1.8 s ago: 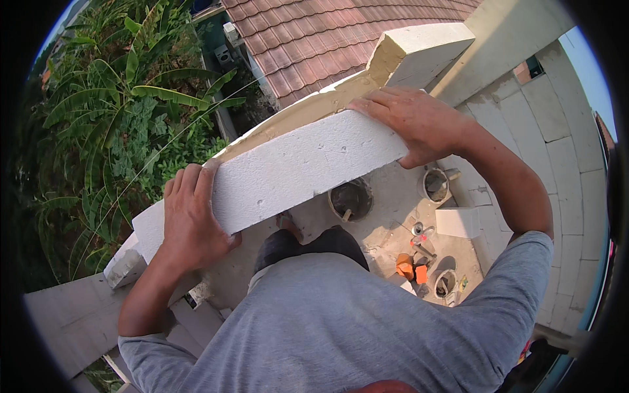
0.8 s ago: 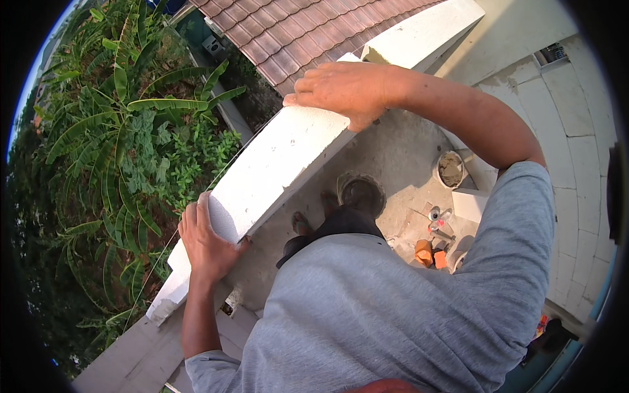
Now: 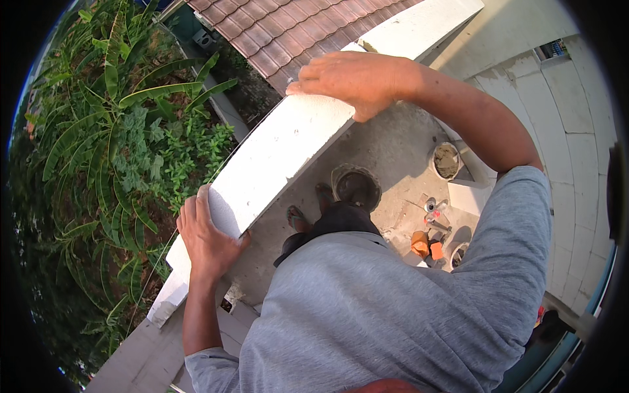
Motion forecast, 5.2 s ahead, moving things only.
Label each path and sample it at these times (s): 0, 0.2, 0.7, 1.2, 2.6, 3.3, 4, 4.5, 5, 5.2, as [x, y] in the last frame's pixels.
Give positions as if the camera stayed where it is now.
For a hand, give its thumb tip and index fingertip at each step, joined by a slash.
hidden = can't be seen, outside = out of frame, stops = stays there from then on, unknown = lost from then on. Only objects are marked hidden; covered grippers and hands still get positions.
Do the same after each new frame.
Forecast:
white aerated concrete block: [267, 158] [271, 153] [270, 155] [269, 159] [260, 170] [267, 163] [285, 165] [299, 174] [280, 196] [266, 196]
left hand: [241, 233]/[206, 187] [243, 229]/[208, 181] [246, 225]/[212, 177] [247, 226]/[212, 176] [230, 249]/[215, 229] [232, 248]/[222, 233] [230, 252]/[221, 237] [228, 249]/[218, 232] [217, 241]/[208, 224] [226, 246]/[207, 226]
right hand: [352, 105]/[293, 88] [357, 100]/[298, 84] [357, 106]/[311, 78] [337, 107]/[340, 74] [356, 79]/[350, 62] [386, 75]/[386, 62] [363, 40]/[366, 79] [386, 20]/[389, 55] [351, 31]/[360, 57] [352, 29]/[361, 54]

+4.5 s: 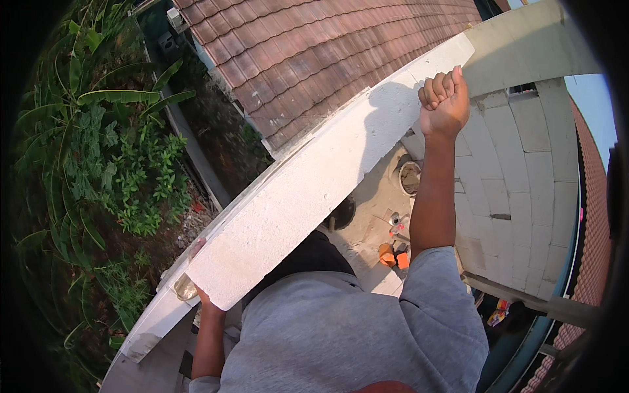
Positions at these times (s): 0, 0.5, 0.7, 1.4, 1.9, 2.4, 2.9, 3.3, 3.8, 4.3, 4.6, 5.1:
white aerated concrete block: [310, 185] [306, 206] [300, 204] [315, 197] [318, 190] [329, 190] [320, 217] [312, 218] [299, 209] [286, 210] [284, 209] [296, 207]
left hand: [230, 268]/[216, 248] [224, 258]/[208, 239] [237, 263]/[213, 241] [203, 256]/[210, 240] [205, 263]/[206, 245] [224, 269]/[211, 251] [213, 272]/[209, 250] [248, 270]/[216, 247] [237, 260]/[206, 239] [249, 256]/[207, 235] [246, 254]/[208, 234] [239, 258]/[207, 236]
right hand: [449, 67]/[444, 93] [412, 63]/[415, 86] [412, 62]/[415, 84] [402, 72]/[407, 97] [418, 67]/[419, 90] [464, 63]/[460, 89] [423, 58]/[428, 81] [435, 58]/[439, 85] [385, 79]/[395, 103] [377, 80]/[381, 102] [382, 78]/[388, 95] [388, 78]/[396, 105]

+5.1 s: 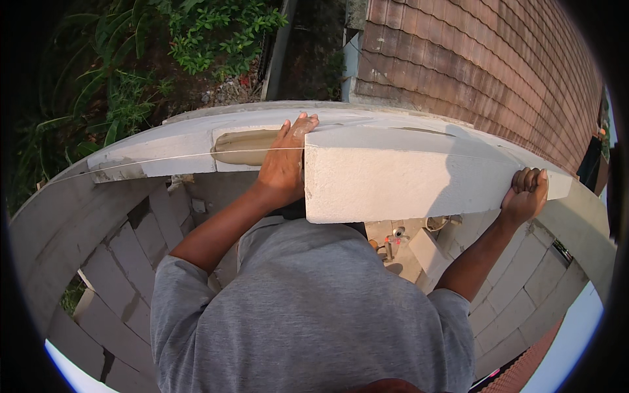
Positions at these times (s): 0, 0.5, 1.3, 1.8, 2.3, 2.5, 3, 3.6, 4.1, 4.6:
white aerated concrete block: [425, 179] [422, 179] [422, 183] [415, 196] [408, 190] [399, 160] [409, 125] [391, 109] [385, 113] [422, 111]
left hand: [321, 168]/[318, 123] [319, 168]/[315, 128] [312, 157]/[304, 126] [318, 172]/[309, 135] [319, 169]/[315, 129] [316, 165]/[315, 130] [309, 163]/[313, 136] [310, 164]/[312, 140] [315, 165]/[319, 138] [307, 178]/[286, 113]
right hand: [547, 174]/[534, 191] [530, 177]/[519, 196] [553, 189]/[539, 203] [552, 182]/[541, 198] [546, 175]/[536, 191] [544, 168]/[534, 183] [530, 154]/[514, 166] [521, 149]/[506, 137] [506, 147]/[484, 149] [526, 169]/[507, 173]

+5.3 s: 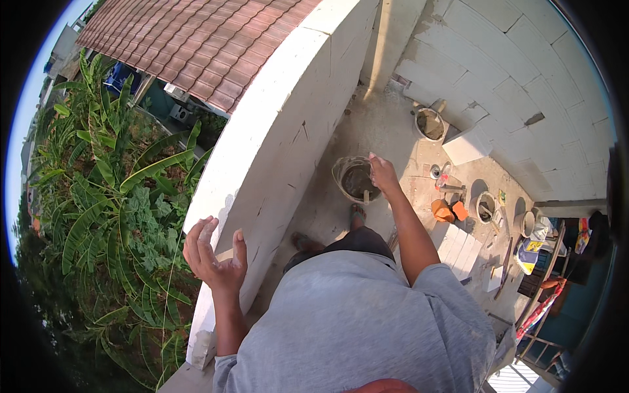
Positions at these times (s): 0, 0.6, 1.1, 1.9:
left hand: [237, 230]/[216, 218] [282, 117]/[264, 84] [284, 112]/[275, 81] [283, 110]/[276, 79]
right hand: [372, 156]/[372, 165] [393, 164]/[400, 169] [265, 5]/[274, 21] [263, 25]/[268, 36]

